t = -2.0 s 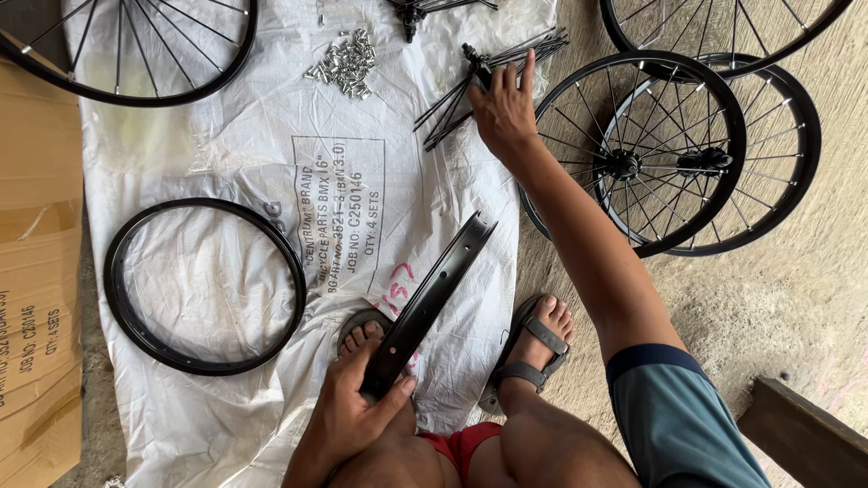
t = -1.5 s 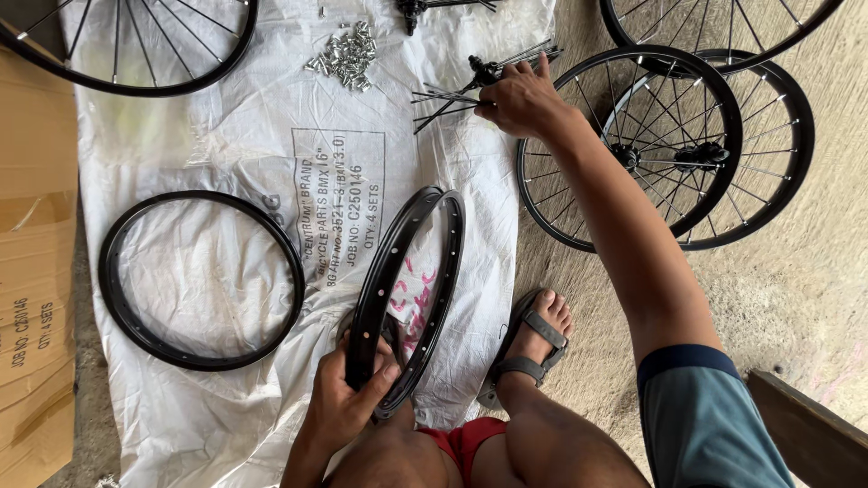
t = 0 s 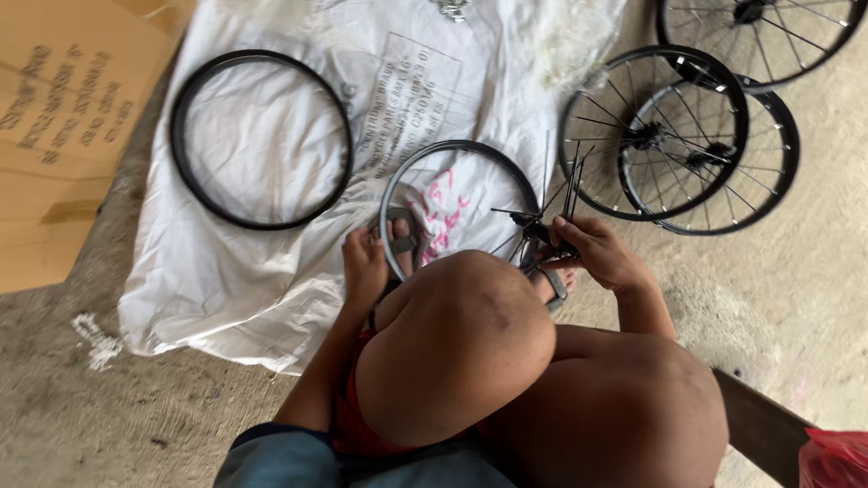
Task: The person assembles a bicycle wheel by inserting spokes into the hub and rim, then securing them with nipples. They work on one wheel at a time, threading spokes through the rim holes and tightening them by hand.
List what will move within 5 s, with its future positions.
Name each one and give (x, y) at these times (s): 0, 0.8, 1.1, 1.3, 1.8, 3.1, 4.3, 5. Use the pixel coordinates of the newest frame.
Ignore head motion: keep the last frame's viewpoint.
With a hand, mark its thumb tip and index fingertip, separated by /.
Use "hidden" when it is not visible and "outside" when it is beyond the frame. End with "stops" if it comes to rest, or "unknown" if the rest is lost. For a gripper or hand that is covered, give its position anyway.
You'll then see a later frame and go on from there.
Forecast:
black hub with spokes: (545, 236) (507, 238) (503, 236) (503, 237) (499, 250) (510, 230) (506, 223) (520, 227)
left hand: (380, 235)/(367, 224) (479, 223)/(490, 191) (491, 247)/(520, 216) (481, 250)/(503, 231) (479, 251)/(502, 232) (493, 244)/(493, 232) (509, 200)/(512, 224) (463, 178)/(471, 176)
right hand: (560, 217)/(551, 240) (502, 247)/(499, 249) (508, 257)/(498, 245) (506, 260)/(502, 256) (498, 262)/(494, 256) (522, 250)/(505, 235) (515, 244)/(507, 238) (527, 212)/(521, 227)

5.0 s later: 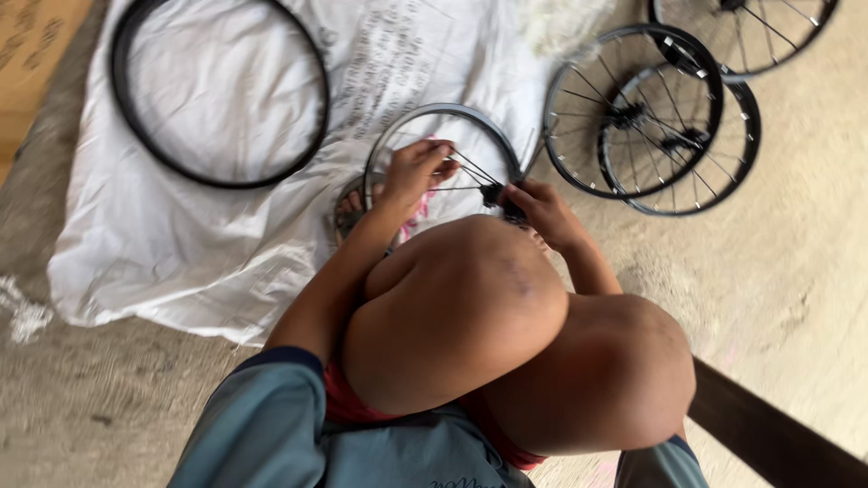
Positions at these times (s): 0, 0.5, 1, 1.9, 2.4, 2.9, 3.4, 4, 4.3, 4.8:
black hub with spokes: (503, 199) (493, 184) (468, 189) (448, 203) (452, 200) (455, 200) (456, 198) (458, 197) (460, 193) (462, 190)
left hand: (448, 146)/(456, 144) (448, 175)/(454, 158) (476, 211)/(461, 177) (456, 193)/(455, 195) (453, 186)/(457, 182) (459, 181)/(460, 184) (459, 170)/(463, 166) (459, 161)/(458, 157) (458, 155)/(458, 152) (457, 151)/(457, 147)
right hand: (512, 185)/(503, 200) (510, 165)/(493, 177) (483, 172)/(465, 181) (459, 192)/(456, 198) (461, 186)/(462, 182) (460, 187)/(459, 179) (463, 183)/(460, 173) (455, 173)/(453, 171) (451, 165)/(449, 162) (457, 159)/(453, 154)

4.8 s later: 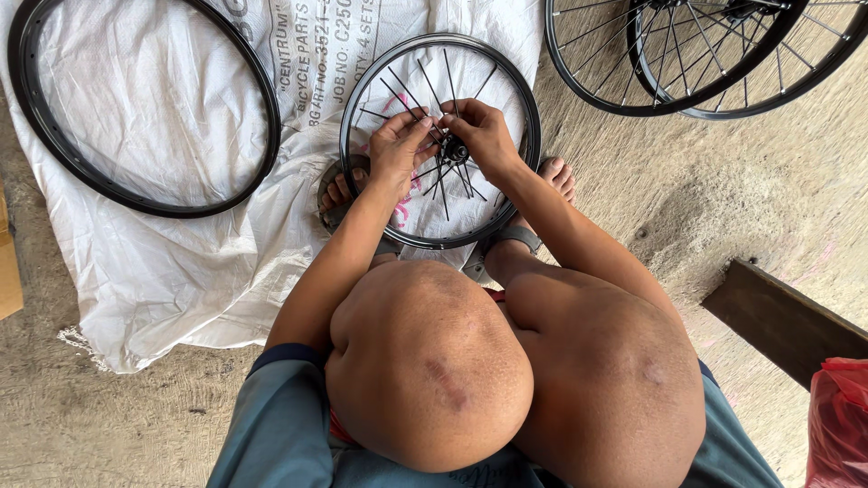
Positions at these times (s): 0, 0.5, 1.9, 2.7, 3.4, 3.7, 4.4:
black hub with spokes: (453, 149) (452, 148) (449, 153) (448, 146) (449, 138) (449, 136) (437, 135)
left hand: (435, 106)/(435, 97) (428, 116)/(431, 117) (449, 168)/(439, 163) (432, 77)/(430, 77) (410, 81)/(413, 85) (411, 81)/(413, 86) (363, 91)/(347, 83)
right hand: (440, 111)/(435, 104) (441, 106)/(433, 107) (432, 117)/(425, 112) (418, 104)/(408, 103) (417, 82)/(410, 94) (418, 83)/(412, 95) (398, 115)/(390, 110)

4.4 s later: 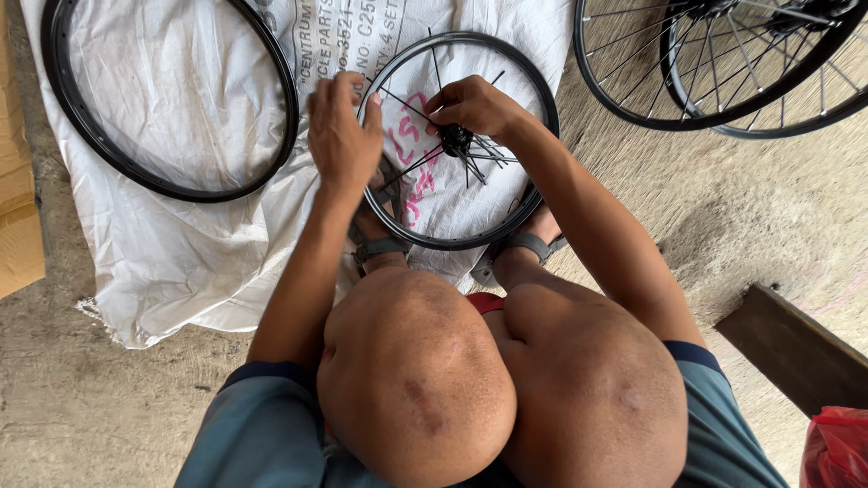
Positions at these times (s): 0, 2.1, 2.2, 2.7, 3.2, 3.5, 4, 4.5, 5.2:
black bicycle rim: (456, 140) (510, 100) stops
black hub with spokes: (454, 137) (489, 127) (493, 126) (498, 122) (503, 122) (504, 126) (504, 129) stops
left hand: (382, 88)/(367, 79) outside outside (418, 113)/(417, 80) (404, 118)/(428, 75) (405, 116)/(428, 78) (406, 108)/(430, 65) (404, 123)/(420, 86) (429, 112)/(425, 86)
right hand: (416, 114)/(408, 108) (474, 149)/(482, 137) (476, 148)/(483, 136) (479, 144)/(487, 132) (482, 143)/(490, 131) (482, 147)/(491, 137) (482, 149)/(491, 138) stops

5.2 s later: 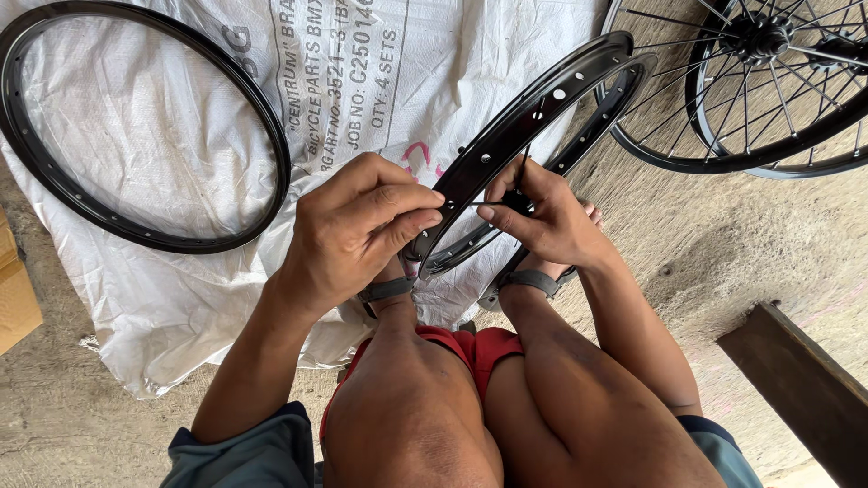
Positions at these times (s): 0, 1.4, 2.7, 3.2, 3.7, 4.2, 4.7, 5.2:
left hand: (438, 215)/(434, 194) (417, 218)/(422, 199) (435, 219)/(423, 198) (428, 44)/(408, 18) (390, 17)/outside (420, 29)/(422, 25) (423, 51)/(432, 46) (403, 125)/(401, 111)

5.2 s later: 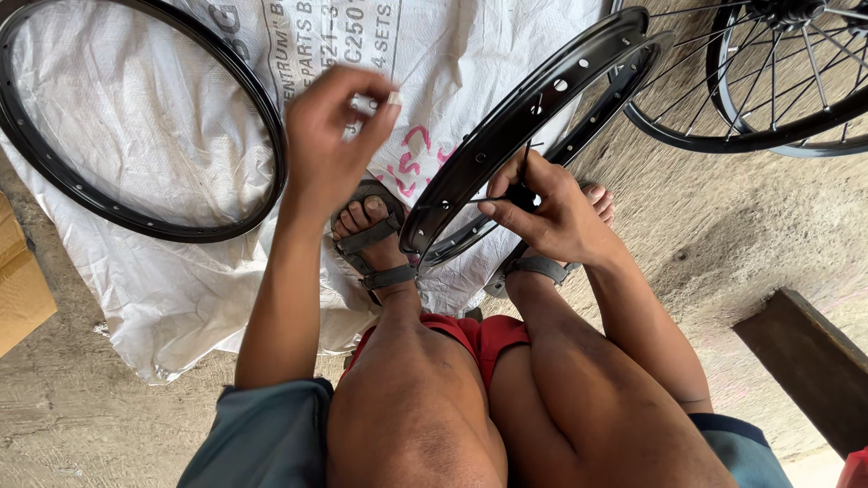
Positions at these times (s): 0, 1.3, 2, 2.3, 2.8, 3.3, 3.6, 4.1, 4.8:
silver spoke nipple: (393, 98) (416, 206) (415, 209) hidden hidden hidden (406, 207) (408, 206) (412, 203)
left hand: (399, 107)/(397, 91) (412, 208)/(407, 196) (413, 211)/(414, 191) (424, 207)/(425, 187) (421, 211)/(412, 193) (418, 207)/(410, 187) (412, 213)/(404, 189) (413, 210)/(400, 197) (416, 222)/(408, 191)

